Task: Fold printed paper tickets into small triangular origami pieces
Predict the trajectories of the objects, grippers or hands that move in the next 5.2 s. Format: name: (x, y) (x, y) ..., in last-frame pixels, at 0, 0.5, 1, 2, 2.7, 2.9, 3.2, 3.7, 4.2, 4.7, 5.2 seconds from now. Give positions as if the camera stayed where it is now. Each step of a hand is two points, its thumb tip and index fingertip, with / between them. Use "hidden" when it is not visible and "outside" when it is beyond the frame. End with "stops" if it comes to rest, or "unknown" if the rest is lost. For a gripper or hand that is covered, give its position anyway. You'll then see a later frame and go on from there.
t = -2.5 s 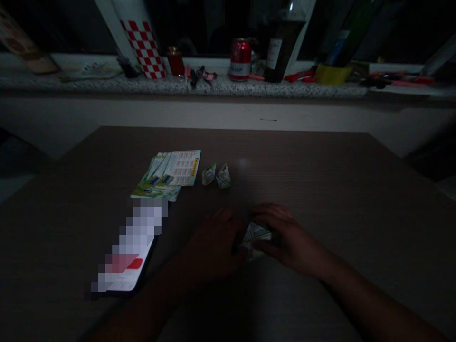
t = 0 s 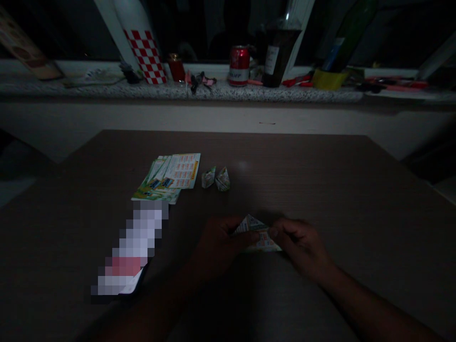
folded printed paper ticket: (256, 235) (255, 235) (254, 234) (262, 219) (262, 221) (261, 221) (261, 221) (257, 223) (261, 230) (266, 222) (267, 220)
left hand: (262, 236)/(261, 234) (261, 236)/(258, 228) (261, 236)/(259, 227) (245, 217)/(242, 214) (248, 219)/(243, 220) (247, 219)/(244, 218) (244, 219)/(241, 219) (239, 219)/(236, 221) (244, 223)/(240, 227) (246, 225)/(242, 205) (248, 226)/(252, 224)
right hand: (270, 229)/(277, 248) (272, 229)/(288, 260) (264, 233)/(271, 244) (273, 221)/(276, 230) (273, 222)/(277, 232) (272, 222)/(276, 232) (272, 219)/(275, 233) (270, 218)/(273, 234) (280, 223)/(287, 247) (286, 214)/(289, 244) (287, 215)/(282, 245)

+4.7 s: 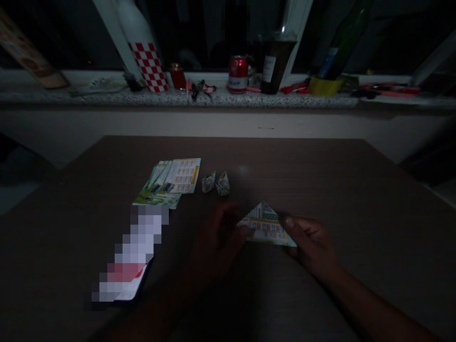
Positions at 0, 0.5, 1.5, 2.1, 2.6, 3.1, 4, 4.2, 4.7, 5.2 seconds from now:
folded printed paper ticket: (266, 226) (267, 225) (250, 220) (250, 228) (250, 227) stops
left hand: (246, 230)/(242, 209) (248, 231)/(252, 228) (241, 234)/(243, 208) (245, 243)/(249, 225) (247, 238)/(251, 227) (241, 239)/(250, 229) (237, 229)/(248, 222) (237, 230)/(248, 222) (240, 233)/(246, 234) (245, 233)/(246, 234)
right hand: (285, 218)/(289, 248) (286, 219)/(282, 250) (261, 234)/(255, 220) (259, 240)/(250, 228) (258, 240)/(250, 229) (261, 235)/(250, 236) (257, 229)/(251, 229) (256, 228)/(251, 229) (253, 236)/(250, 235) (252, 235)/(250, 233)

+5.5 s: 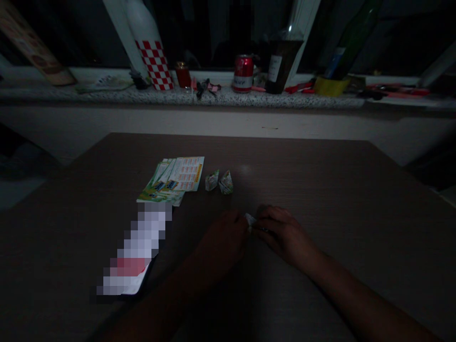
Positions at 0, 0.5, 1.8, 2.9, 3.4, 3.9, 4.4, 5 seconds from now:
folded printed paper ticket: (251, 222) (250, 221) hidden (262, 238) (259, 238) (258, 239) (261, 240) (265, 241)
left hand: (246, 230)/(248, 233) (249, 232)/(248, 230) (252, 235)/(254, 239) (254, 239)/(257, 241) (255, 242)/(256, 240) (257, 244)/(260, 241) (255, 245)/(263, 249) (259, 241)/(262, 243)
right hand: (255, 234)/(252, 230) (255, 230)/(252, 229) (263, 236)/(256, 232) (274, 238)/(277, 242) (271, 242)/(268, 238) (268, 245)/(264, 240) (270, 247)/(265, 247) (267, 244)/(265, 246)

